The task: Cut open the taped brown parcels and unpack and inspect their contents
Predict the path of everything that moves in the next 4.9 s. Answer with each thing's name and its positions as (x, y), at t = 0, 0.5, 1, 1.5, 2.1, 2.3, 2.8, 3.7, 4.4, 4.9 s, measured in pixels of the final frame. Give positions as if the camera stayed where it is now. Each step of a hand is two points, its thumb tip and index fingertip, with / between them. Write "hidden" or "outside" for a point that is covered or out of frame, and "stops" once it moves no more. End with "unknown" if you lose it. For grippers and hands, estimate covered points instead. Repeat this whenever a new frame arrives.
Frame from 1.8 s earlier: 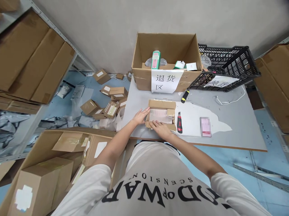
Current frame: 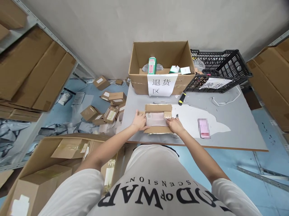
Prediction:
small brown cardboard box: (158, 119) (158, 119) (159, 118) (159, 118) (159, 120) (159, 119) (159, 120) (162, 128) (152, 122) (144, 118)
white foam wrapping sleeve: (156, 119) (156, 119) (156, 119) (152, 119) (154, 119) (153, 119) (154, 119) (162, 120) (172, 117) (172, 120)
left hand: (150, 127)/(147, 118) (151, 132)/(147, 116) (152, 132)/(147, 116) (153, 132)/(147, 117) (154, 131)/(147, 117) (154, 131)/(147, 117) (153, 131)/(147, 117) (159, 118)/(159, 111) (154, 111)/(155, 111) (155, 115)/(156, 115)
right hand: (169, 123)/(167, 124) (172, 124)/(173, 117) (168, 121)/(163, 117) (159, 121)/(159, 116) (164, 117)/(163, 115) (161, 119)/(159, 117) (164, 122)/(161, 119) (164, 113)/(163, 114) (177, 108)/(173, 107) unknown

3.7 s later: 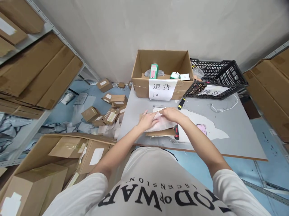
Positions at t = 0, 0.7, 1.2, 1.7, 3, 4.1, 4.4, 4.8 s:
small brown cardboard box: (160, 130) (151, 124) (144, 120) stops
white foam wrapping sleeve: (160, 120) (167, 117) (168, 120) (139, 112) (108, 118) (98, 110) stops
pink booklet: hidden (157, 114) (159, 116) (171, 119) (170, 120) (157, 120) stops
left hand: (158, 121)/(158, 114) (153, 113)/(154, 113) (154, 116)/(155, 117) (131, 113)/(131, 113) (112, 115)/(107, 116) (151, 123)/(154, 118) stops
right hand: (162, 115)/(162, 117) (175, 111)/(172, 110) unknown

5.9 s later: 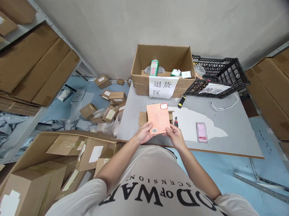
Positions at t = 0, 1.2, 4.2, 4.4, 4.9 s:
small brown cardboard box: (144, 119) (144, 119) (148, 115) (141, 112) (112, 115)
left hand: (154, 124)/(158, 121) (157, 121)/(160, 117) (138, 129)/(137, 123) (131, 128)/(128, 122) (101, 129)/(100, 127)
right hand: (167, 129)/(163, 124) (171, 125)/(167, 120) (156, 129)/(159, 122) (148, 127)/(150, 118) (117, 124)/(118, 112)

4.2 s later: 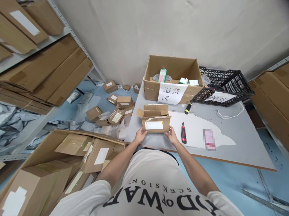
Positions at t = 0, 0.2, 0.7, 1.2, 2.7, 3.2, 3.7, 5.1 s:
small brown cardboard box: (155, 119) (148, 116) (119, 118) (117, 122) (118, 127) stops
large taped brown parcel with white label: (36, 188) (36, 188) (36, 188) (36, 188) (36, 188) (39, 189) (42, 190) (121, 146)
left hand: (148, 132)/(146, 126) (141, 130)/(138, 124) (112, 130)/(111, 128) (101, 131)/(105, 129) unknown
right hand: (165, 133)/(168, 125) (157, 130)/(159, 121) (128, 125)/(129, 114) unknown

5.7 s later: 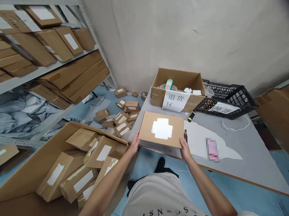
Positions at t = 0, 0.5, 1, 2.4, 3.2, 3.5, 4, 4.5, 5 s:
large taped brown parcel with white label: (162, 129) (168, 126) (169, 126) (168, 125) (167, 122) (166, 124) (167, 123) (167, 126) (167, 121)
left hand: (137, 137)/(141, 130) (148, 128)/(150, 125) (152, 135)/(150, 128) (153, 120)/(151, 121) (151, 116)/(150, 120) (147, 130)/(146, 125) (150, 131)/(150, 129) (153, 120)/(152, 118) (155, 116)/(154, 114)
right hand: (180, 139)/(178, 134) (184, 137)/(182, 133) (181, 144)/(182, 139) (183, 127)/(183, 131) (185, 124)/(182, 128) unknown

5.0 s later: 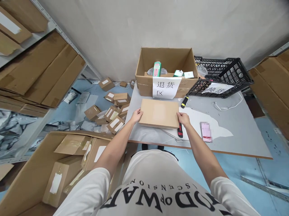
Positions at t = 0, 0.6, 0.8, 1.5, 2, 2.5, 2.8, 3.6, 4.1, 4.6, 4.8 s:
large taped brown parcel with white label: (159, 113) (159, 113) (159, 113) (159, 120) (158, 116) stops
red and black utility knife: (180, 130) (180, 130) (180, 130) (180, 130) (180, 130) (180, 130) (185, 125) (188, 125) hidden (111, 110) (106, 107)
left hand: (145, 111)/(144, 107) (143, 124)/(143, 119) (145, 124)/(145, 121) (140, 116)/(137, 121) (141, 111)/(140, 114) (142, 110)/(140, 113) (144, 114)/(140, 109) (155, 131)/(155, 121) (156, 129)/(156, 120) (153, 128)/(153, 119) (153, 127)/(153, 118)
right hand: (177, 113)/(176, 116) (174, 128)/(175, 122) (172, 128)/(173, 124) (177, 120)/(178, 123) (174, 113)/(176, 118) (181, 112)/(178, 117) (177, 129)/(181, 124) (182, 130)/(184, 125) (181, 118)/(180, 108) (153, 112)/(146, 110) (152, 112)/(145, 110)

